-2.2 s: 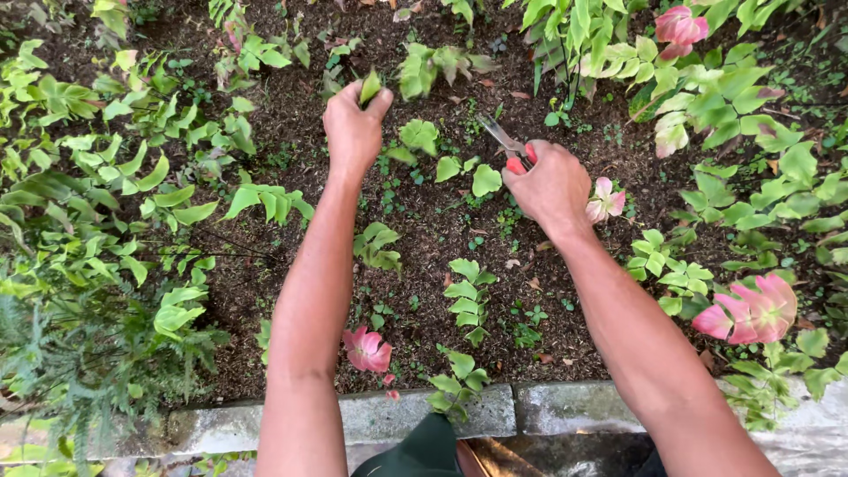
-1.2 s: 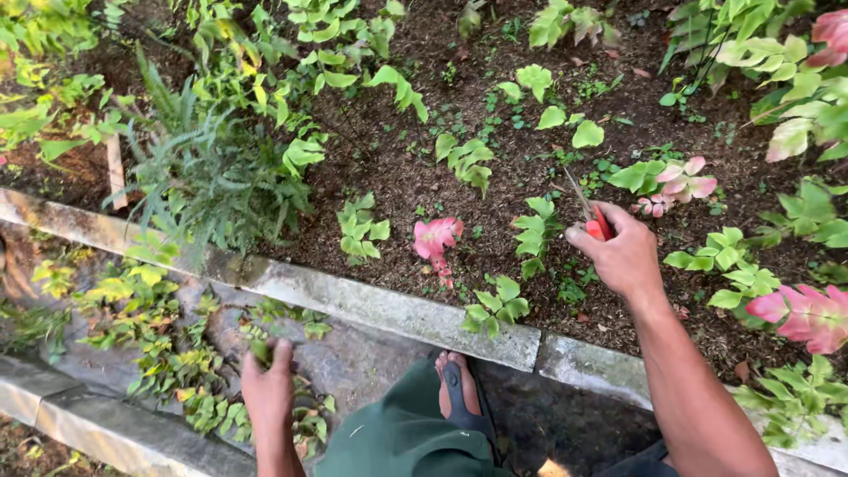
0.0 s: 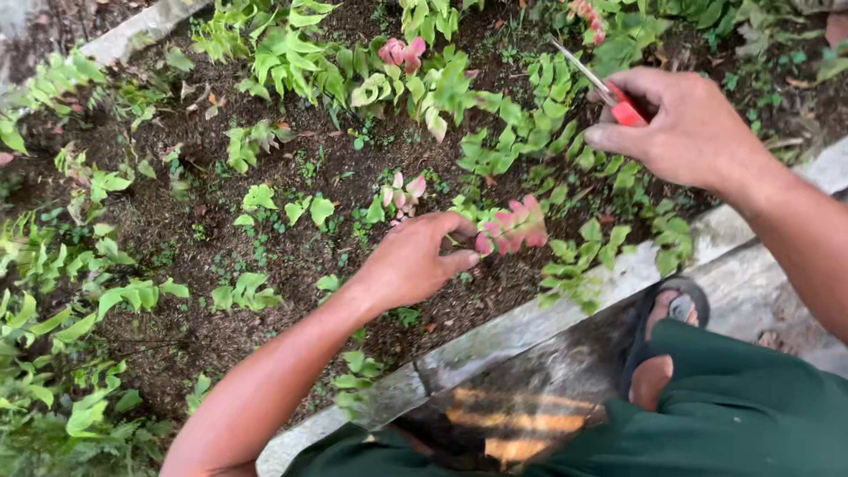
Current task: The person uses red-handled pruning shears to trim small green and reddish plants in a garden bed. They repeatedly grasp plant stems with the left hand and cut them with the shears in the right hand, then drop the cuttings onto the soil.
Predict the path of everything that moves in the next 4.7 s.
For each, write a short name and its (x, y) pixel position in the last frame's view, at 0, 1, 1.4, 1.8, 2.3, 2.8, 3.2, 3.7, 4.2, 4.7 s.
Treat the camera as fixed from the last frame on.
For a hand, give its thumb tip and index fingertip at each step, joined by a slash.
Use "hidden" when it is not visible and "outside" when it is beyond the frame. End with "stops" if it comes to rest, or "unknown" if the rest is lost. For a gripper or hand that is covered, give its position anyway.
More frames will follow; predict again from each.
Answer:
red-handled pruning shears: (612, 99) (548, 138) (621, 143) (559, 192) (523, 160) (526, 161) (554, 178) (545, 112) (517, 102) (513, 102)
olive-green fern frond: hidden hidden hidden (551, 152) (549, 130) (568, 122) (588, 114) (378, 114) (422, 96) (416, 98)
left hand: (477, 261)/(471, 238) (445, 171)/(440, 164) (511, 137)/(503, 142) (471, 177)/(480, 152) (478, 166)/(492, 155) (499, 156)/(510, 142) (545, 152)/(545, 143) (431, 133)/(419, 123) (451, 134)/(442, 123) (446, 137)/(439, 129)
right hand: (593, 140)/(605, 104) (548, 167)/(532, 151) (654, 149)/(642, 129) (577, 205)/(571, 194) (527, 172)/(554, 182) (533, 169)/(545, 168) (566, 196)/(573, 185) (560, 130)/(566, 113) (533, 118)/(559, 93) (537, 112)/(554, 87)

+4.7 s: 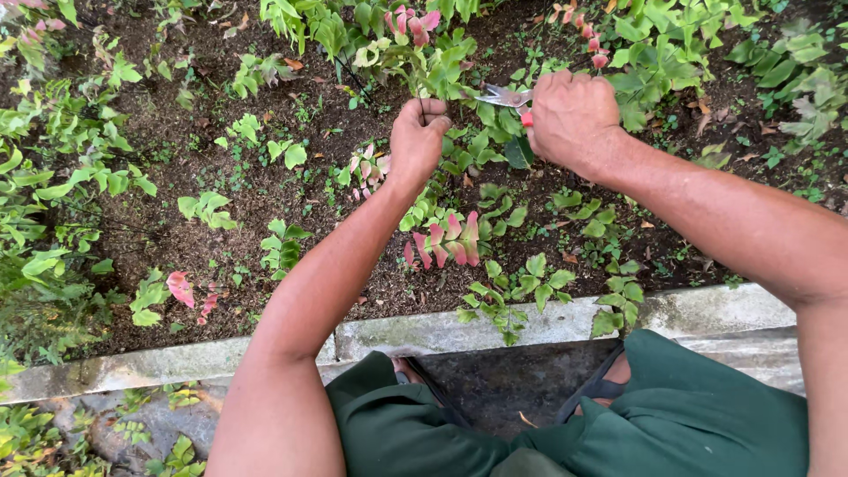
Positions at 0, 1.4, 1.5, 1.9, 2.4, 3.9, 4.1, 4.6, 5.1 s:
red-handled pruning shears: (518, 103) (502, 185) (498, 189) (487, 186) (536, 190) (546, 241) (541, 248) (534, 251) (566, 247)
olive-green fern frond: (413, 72) (423, 110) (421, 110) (426, 123) (326, 84) hidden hidden hidden hidden
left hand: (445, 121)/(442, 111) (433, 163)/(428, 158) (430, 162)/(426, 158) (431, 172)/(429, 169) (345, 100)/(357, 93) (477, 246)/(479, 211) (487, 227)/(483, 211) (523, 236)/(517, 227) (467, 212)/(460, 215)
right hand: (541, 121)/(565, 99) (491, 198)/(506, 212) (481, 198)/(495, 211) (468, 181)/(479, 200) (539, 212)/(542, 198) (572, 254)/(581, 246) (558, 258)/(572, 252) (550, 262)/(567, 259) (582, 258)/(591, 244)

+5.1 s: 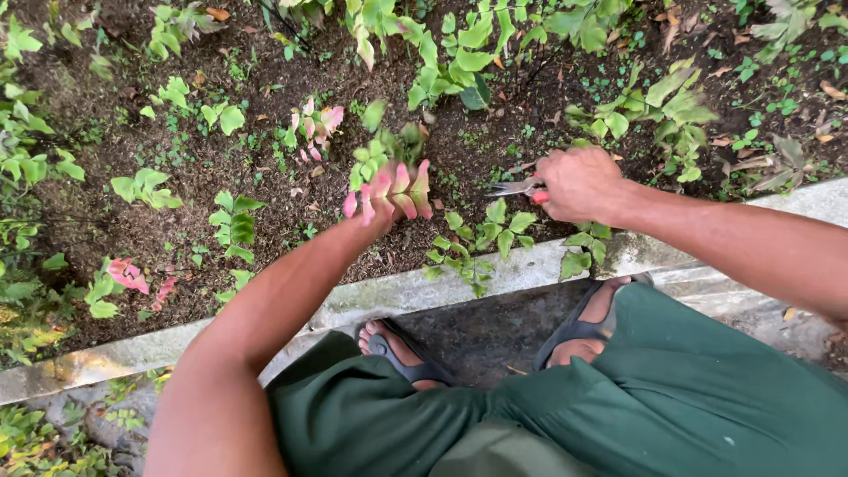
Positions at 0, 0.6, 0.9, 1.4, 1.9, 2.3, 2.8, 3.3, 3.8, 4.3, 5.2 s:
red-handled pruning shears: (529, 188) (504, 257) (525, 235) (502, 231) (506, 247) (508, 256) (500, 265) (507, 261) (522, 259) (527, 229) (635, 180)
bunch of green fern sprigs: (480, 241) (471, 261) (452, 264) (447, 265) (424, 273) (283, 349) (236, 420) stops
left hand: (425, 162)/(419, 166) (480, 223)/(480, 242) (460, 243)/(455, 249) (458, 245)/(453, 246) (430, 270)/(430, 265) (304, 361)/(303, 357) (272, 375)/(252, 365) (319, 236)/(318, 234) (330, 237)/(328, 237) (347, 214)/(344, 201) (444, 158)/(457, 149)
right hand: (545, 197)/(554, 182) (522, 269)/(542, 263) (538, 258)/(562, 263) (501, 242)/(512, 250) (509, 262)/(515, 270) (503, 275)/(506, 273) (506, 289)/(510, 275) (517, 284)/(511, 260) (528, 282)/(525, 251) (533, 257)/(534, 237) (629, 200)/(648, 177)

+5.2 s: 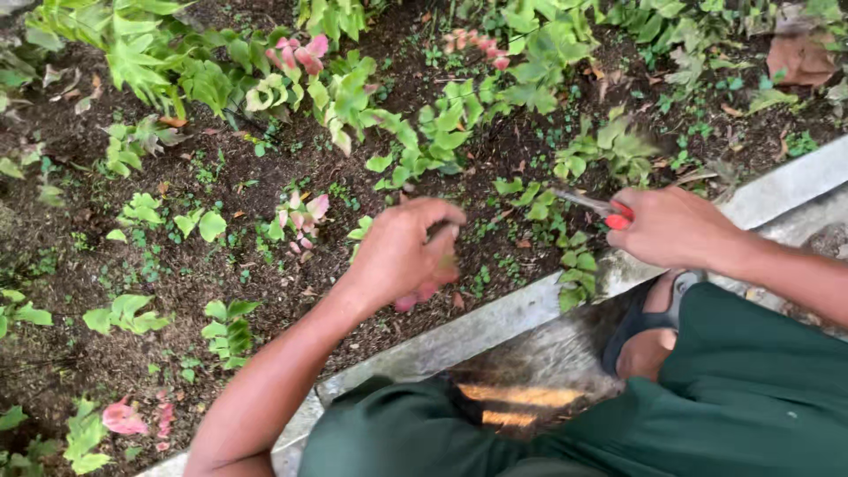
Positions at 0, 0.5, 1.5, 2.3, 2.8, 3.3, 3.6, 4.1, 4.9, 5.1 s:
red-handled pruning shears: (610, 212) (569, 115) (619, 93) (533, 128) (527, 134) (530, 135) (540, 120) (563, 156) (626, 179) (654, 255)
bunch of long green fern fronds: hidden (507, 87) (515, 143) (501, 202) (506, 204) (505, 206) (518, 193) outside outside outside
left hand: (455, 233)/(463, 221) (491, 152)/(483, 146) (505, 156)/(499, 142) (511, 195)/(515, 182) (515, 198)/(517, 186) (504, 205)/(509, 192) (491, 198)/(487, 182) outside (511, 218)/(504, 217) (514, 241)/(508, 215)
right hand: (610, 231)/(619, 207) (582, 135)/(567, 118) (618, 126)/(600, 108) (544, 149)/(556, 146) (536, 153)/(550, 149) (543, 154)/(557, 153) (554, 141)/(542, 139) (582, 174)/(554, 162) (637, 209)/(611, 200) (680, 276)/(648, 272)

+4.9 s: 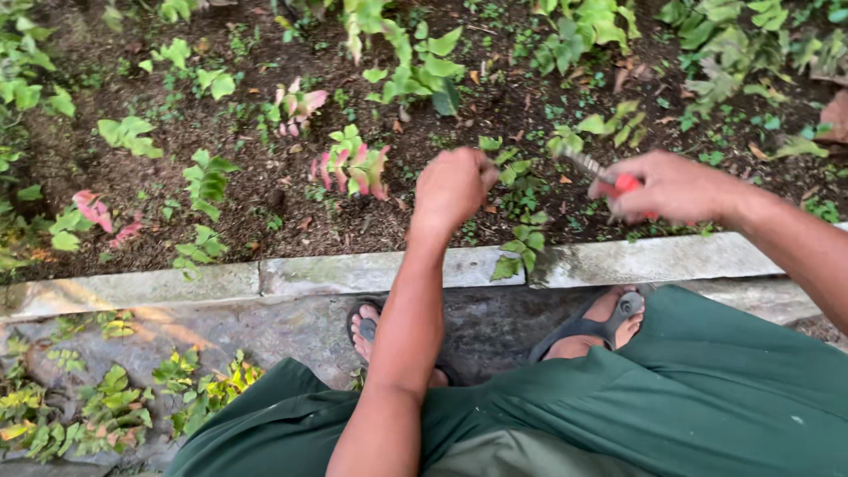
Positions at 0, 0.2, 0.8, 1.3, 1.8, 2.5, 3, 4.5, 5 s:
red-handled pruning shears: (615, 180) (616, 269) (606, 230) (559, 203) (549, 202) (552, 207) (564, 194) (568, 176) (567, 187)
broad-leaved green sprig: (519, 249) (519, 249) (522, 178) (501, 174) (530, 168) (523, 165) (486, 146) (493, 171) (33, 340)
left hand: (485, 175)/(480, 174) (498, 216)/(501, 189) (516, 190)/(516, 173) (500, 186)/(502, 173) (510, 177)/(519, 161) (518, 171)/(517, 158) (476, 155)/(474, 147) (490, 199)/(493, 197) outside
right hand: (611, 212)/(596, 200) (629, 295)/(606, 286) (609, 255)/(607, 242) (571, 212)/(592, 199) (568, 210)/(576, 195) (578, 218)/(585, 204) (582, 209)/(592, 196) (580, 196)/(589, 178) (576, 209)/(588, 194)

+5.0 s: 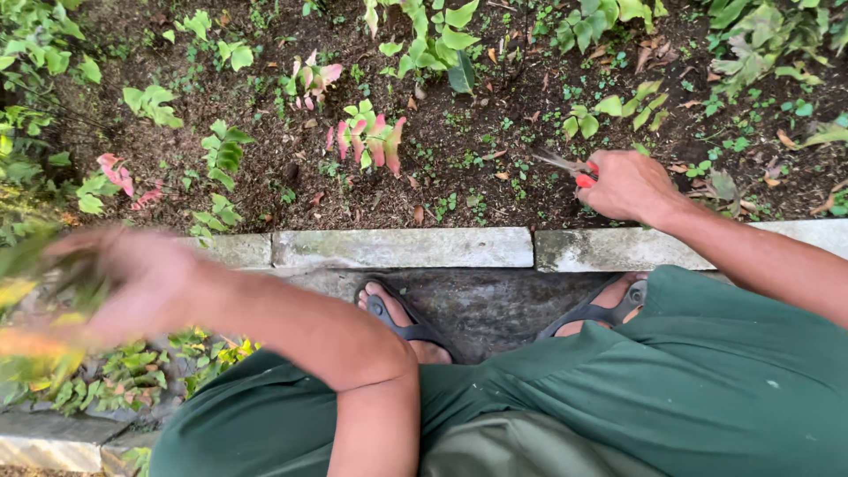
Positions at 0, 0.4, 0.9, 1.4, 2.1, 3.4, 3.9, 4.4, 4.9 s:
red-handled pruning shears: (578, 170) (587, 168) (577, 169) (604, 133) (698, 141) (681, 85) (598, 121) (587, 156) outside
yellow-green fern sprig: (613, 109) (613, 109) (613, 109) (613, 109) (613, 109) (598, 63) (457, 172) (205, 388) (205, 388)
left hand: (0, 332)/outside (466, 136)/(459, 119) (520, 191)/(519, 185) (469, 131)/(464, 130) (561, 127)/(588, 86) (592, 93)/(579, 64) (466, 180)/(451, 166) (257, 275)/(242, 276) (554, 201)/(553, 190)
right hand: (586, 192)/(600, 178) (589, 190)/(602, 182) (580, 191)/(593, 177) (591, 161)/(585, 151) (708, 162)/(732, 141) (676, 104)/(694, 94) (596, 141)/(587, 102) (584, 180)/(573, 147) (845, 160)/outside

